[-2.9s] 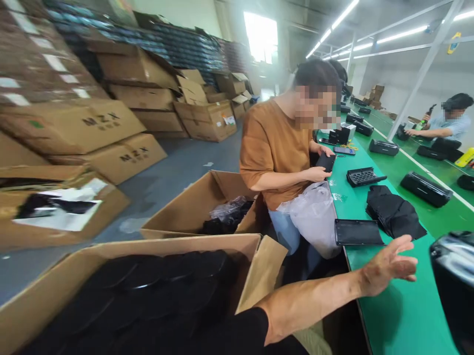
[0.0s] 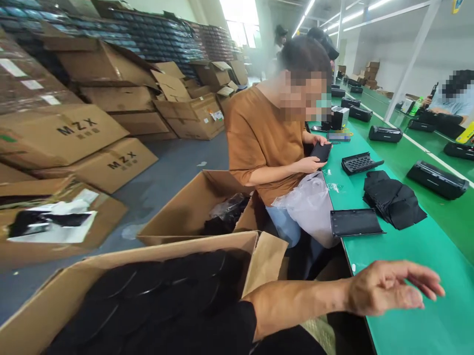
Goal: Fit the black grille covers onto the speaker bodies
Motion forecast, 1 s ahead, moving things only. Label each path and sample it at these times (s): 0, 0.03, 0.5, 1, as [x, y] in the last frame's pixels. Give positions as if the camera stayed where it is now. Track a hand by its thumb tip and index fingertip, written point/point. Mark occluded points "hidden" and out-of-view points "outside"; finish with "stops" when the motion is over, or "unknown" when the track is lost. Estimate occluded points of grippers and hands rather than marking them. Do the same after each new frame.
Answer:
left hand: [428, 306]/[446, 273] [420, 315]/[450, 284] unknown

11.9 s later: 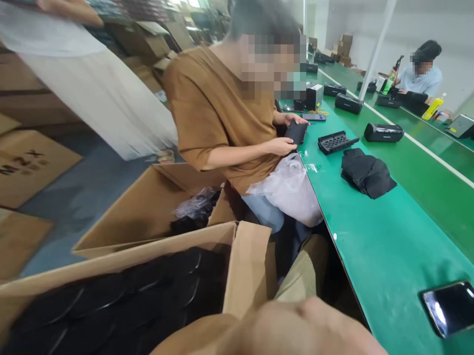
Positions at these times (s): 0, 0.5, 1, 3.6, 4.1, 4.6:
curved black grille cover: hidden hidden hidden [337, 209] [338, 217] [352, 275]

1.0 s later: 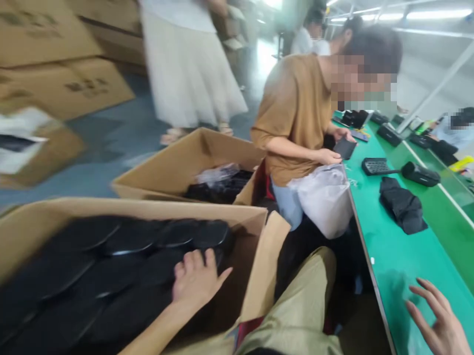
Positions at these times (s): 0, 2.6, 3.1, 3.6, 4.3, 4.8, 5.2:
curved black grille cover: hidden [380, 234] [379, 243] [406, 310] [384, 324] [390, 324] [387, 314]
left hand: [227, 259]/[212, 252] [378, 212]/[373, 213] [379, 229]/[371, 232] [398, 286]/[383, 286] [378, 273]/[373, 279] [385, 272]/[376, 278] [368, 275]/[394, 317]

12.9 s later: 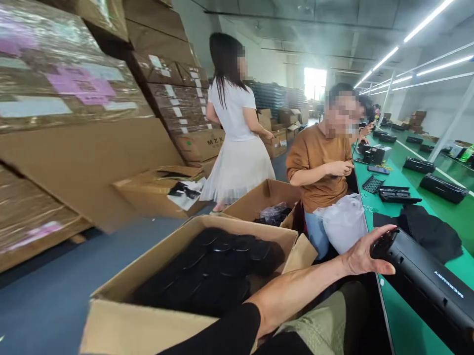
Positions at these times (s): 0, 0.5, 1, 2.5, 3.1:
curved black grille cover: [422, 294] [421, 291] [429, 308] [397, 266] [368, 263]
black speaker body: [428, 286] [426, 284] [435, 296] [402, 260] [371, 256]
left hand: [394, 279]/[395, 227] [400, 291]/[398, 227] [429, 347]/[448, 256] [393, 281]/[412, 233] [366, 277]/[373, 232]

